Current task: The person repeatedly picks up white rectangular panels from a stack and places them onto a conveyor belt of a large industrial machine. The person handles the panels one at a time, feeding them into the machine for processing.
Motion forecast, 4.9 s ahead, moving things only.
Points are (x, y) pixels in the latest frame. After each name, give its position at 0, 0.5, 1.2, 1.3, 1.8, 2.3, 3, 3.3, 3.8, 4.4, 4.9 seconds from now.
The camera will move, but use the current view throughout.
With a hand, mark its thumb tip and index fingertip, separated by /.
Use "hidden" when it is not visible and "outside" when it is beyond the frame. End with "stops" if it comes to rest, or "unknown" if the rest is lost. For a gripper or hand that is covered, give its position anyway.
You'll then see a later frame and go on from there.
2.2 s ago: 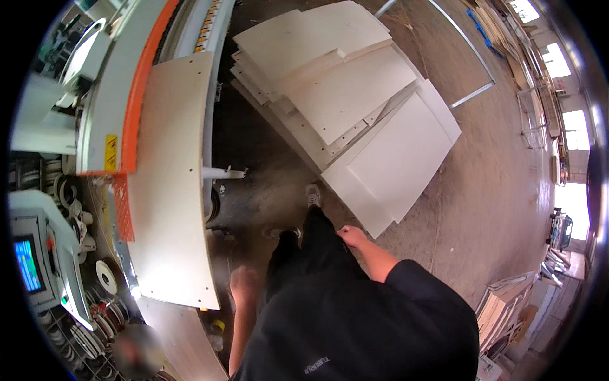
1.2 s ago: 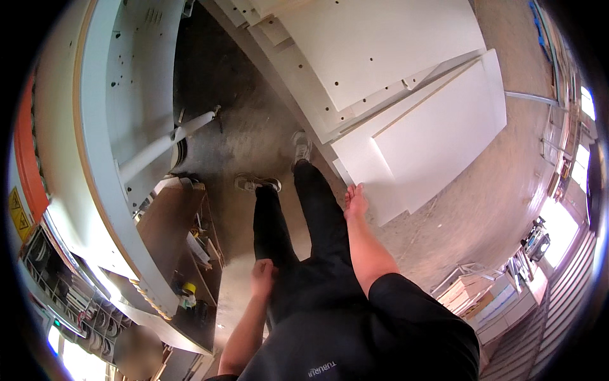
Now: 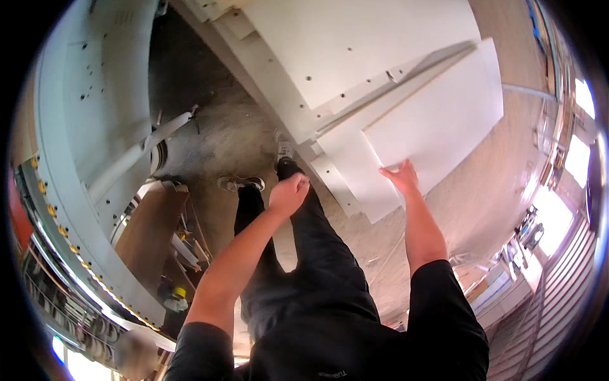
long white panel, shorter: (436, 116) (444, 136) (407, 142) (407, 141) (385, 149) (346, 181) (272, 236) stops
left hand: (308, 185)/(305, 181) (361, 152)/(368, 134) (300, 178)/(292, 160) (292, 178)/(281, 169) (300, 159)/(305, 160) (285, 162)/(287, 164) (207, 242)/(205, 239) (222, 250)/(216, 245) (222, 241)/(224, 242) (213, 231)/(212, 232) (200, 226)/(198, 226)
right hand: (383, 171)/(401, 167) (404, 194)/(409, 198) (370, 205)/(387, 203) (364, 194)/(383, 186) (361, 189)/(382, 178) (341, 195)/(365, 184) (317, 202)/(341, 191) (326, 191)/(344, 181) (349, 133)/(352, 127) (332, 140)/(334, 134) (245, 59)/(252, 65)

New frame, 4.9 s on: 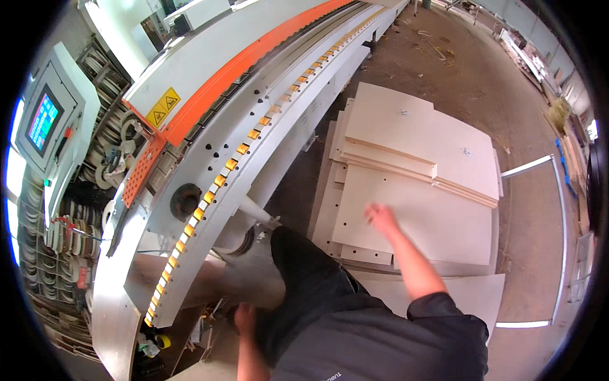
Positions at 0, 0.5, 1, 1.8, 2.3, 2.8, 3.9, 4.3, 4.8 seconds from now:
white square panel with label: (392, 122) (398, 123) (379, 167) (243, 243) (135, 285) (114, 278) (228, 58) stops
white labelled panel with four corner holes: hidden hidden (398, 118) (398, 118) (398, 118) (398, 118) (397, 123) (387, 131) (383, 158)
left hand: (251, 306)/(249, 305) (275, 303)/(273, 303) (283, 291)/(281, 291) (264, 323)/(245, 301) (173, 332)/(165, 322) (175, 316)/(163, 312) (265, 294)/(263, 290) (278, 294)/(277, 293) (279, 296)/(279, 294)
right hand: (369, 207)/(369, 214) (412, 151)/(408, 158) (399, 201)/(392, 200) (346, 244)/(331, 237) (222, 251)/(221, 245) (228, 280)/(222, 237) (383, 158)/(399, 143) (372, 172)/(389, 154) (381, 203)/(379, 205)

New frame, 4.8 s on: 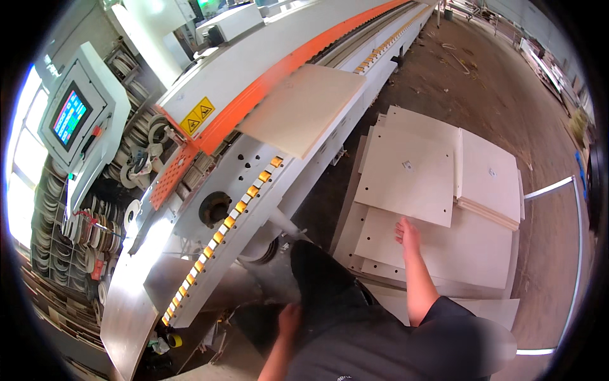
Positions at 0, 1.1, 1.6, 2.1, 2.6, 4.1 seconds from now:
white labelled panel with four corner holes: (407, 173) (374, 189) (229, 263) (176, 270) (166, 262) (321, 64)
left hand: (298, 307)/(299, 306) (300, 313)/(305, 289) (239, 336)/(240, 327) (198, 341)/(188, 333) (193, 325)/(182, 321) (295, 307)/(293, 309)
right hand: (404, 219)/(402, 221) (415, 250)/(402, 241) (302, 279)/(290, 263) (271, 289)/(268, 264) (255, 294)/(246, 256) (465, 192)/(458, 200)

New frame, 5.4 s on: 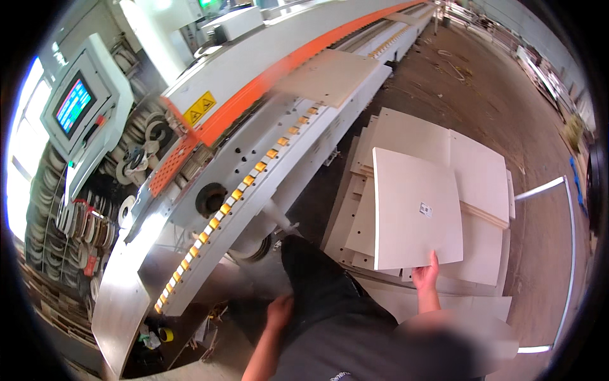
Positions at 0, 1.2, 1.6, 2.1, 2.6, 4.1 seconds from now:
white square panel with label: (418, 210) (149, 275) (120, 272) (141, 236) (201, 190) (315, 48)
white panel with two holes: (480, 173) (480, 173) (480, 173) (480, 173) (480, 173) (458, 189)
left hand: (291, 299)/(290, 296) (194, 323)/(191, 315) (204, 303)/(185, 296) (204, 280)/(184, 273) (231, 241)/(217, 231) (285, 306)/(283, 306)
right hand: (435, 251)/(427, 246) (243, 279)/(240, 266) (248, 281)/(246, 276) (296, 269)/(294, 263) (305, 250)/(301, 250) (445, 223)/(440, 222)

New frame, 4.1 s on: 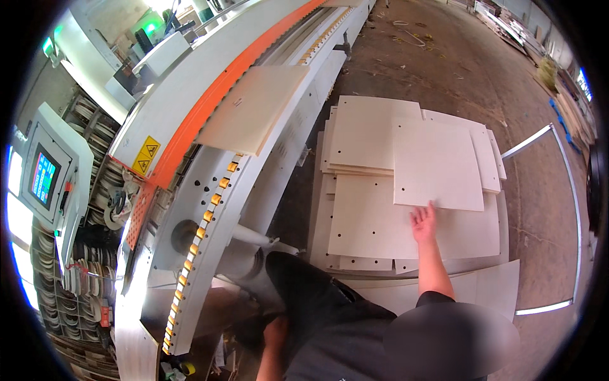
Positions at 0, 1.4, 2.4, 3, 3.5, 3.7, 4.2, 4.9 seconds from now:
white panel with two holes: (436, 164) (327, 200) (132, 329) (146, 299) (151, 266) (183, 142) stops
white panel with two holes: (368, 132) (368, 132) (368, 132) (368, 132) (368, 132) (368, 132) (374, 134) (378, 152)
left hand: (286, 320)/(284, 320) (290, 320)/(288, 301) (195, 368)/(190, 359) (196, 351)/(186, 345) (210, 312)/(197, 305) (234, 314)/(227, 308) (264, 330)/(262, 328) (272, 325)/(268, 323)
right hand: (430, 203)/(425, 202) (386, 249)/(373, 241) (234, 309)/(225, 291) (222, 282)/(225, 279) (262, 231)/(266, 240) (308, 214)/(307, 225) (388, 159)/(383, 173) (387, 182)/(385, 192)

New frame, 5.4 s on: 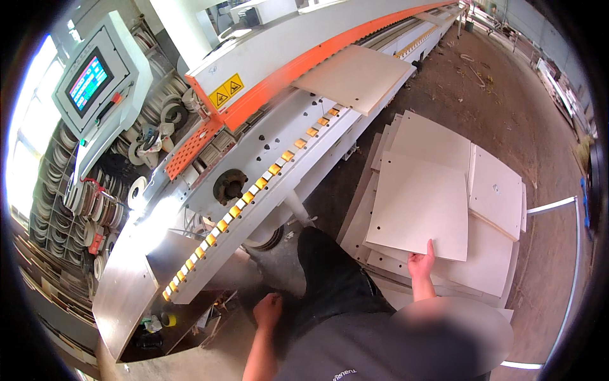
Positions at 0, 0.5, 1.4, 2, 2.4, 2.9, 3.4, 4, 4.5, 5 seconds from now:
white panel with two holes: (421, 206) (412, 202) (188, 260) (174, 244) (197, 219) (240, 182) (361, 74) stops
white panel with two holes: (433, 141) (433, 141) (433, 141) (433, 141) (433, 141) (433, 141) (433, 141) (430, 156) (420, 190) (421, 189)
left hand: (280, 298)/(277, 296) (318, 302)/(318, 291) (214, 330)/(217, 317) (218, 285)/(230, 285) (233, 265)/(251, 265) (273, 228)/(285, 230) (294, 298)/(292, 296) (298, 292)/(295, 292) stops
right hand: (431, 240)/(425, 236) (436, 255)/(426, 246) (274, 276)/(264, 263) (307, 267)/(306, 261) (313, 264)/(312, 260) (331, 249)/(329, 251) (429, 186)/(423, 192) (434, 189)/(432, 196) (422, 232)/(415, 232) (437, 224)/(431, 221)

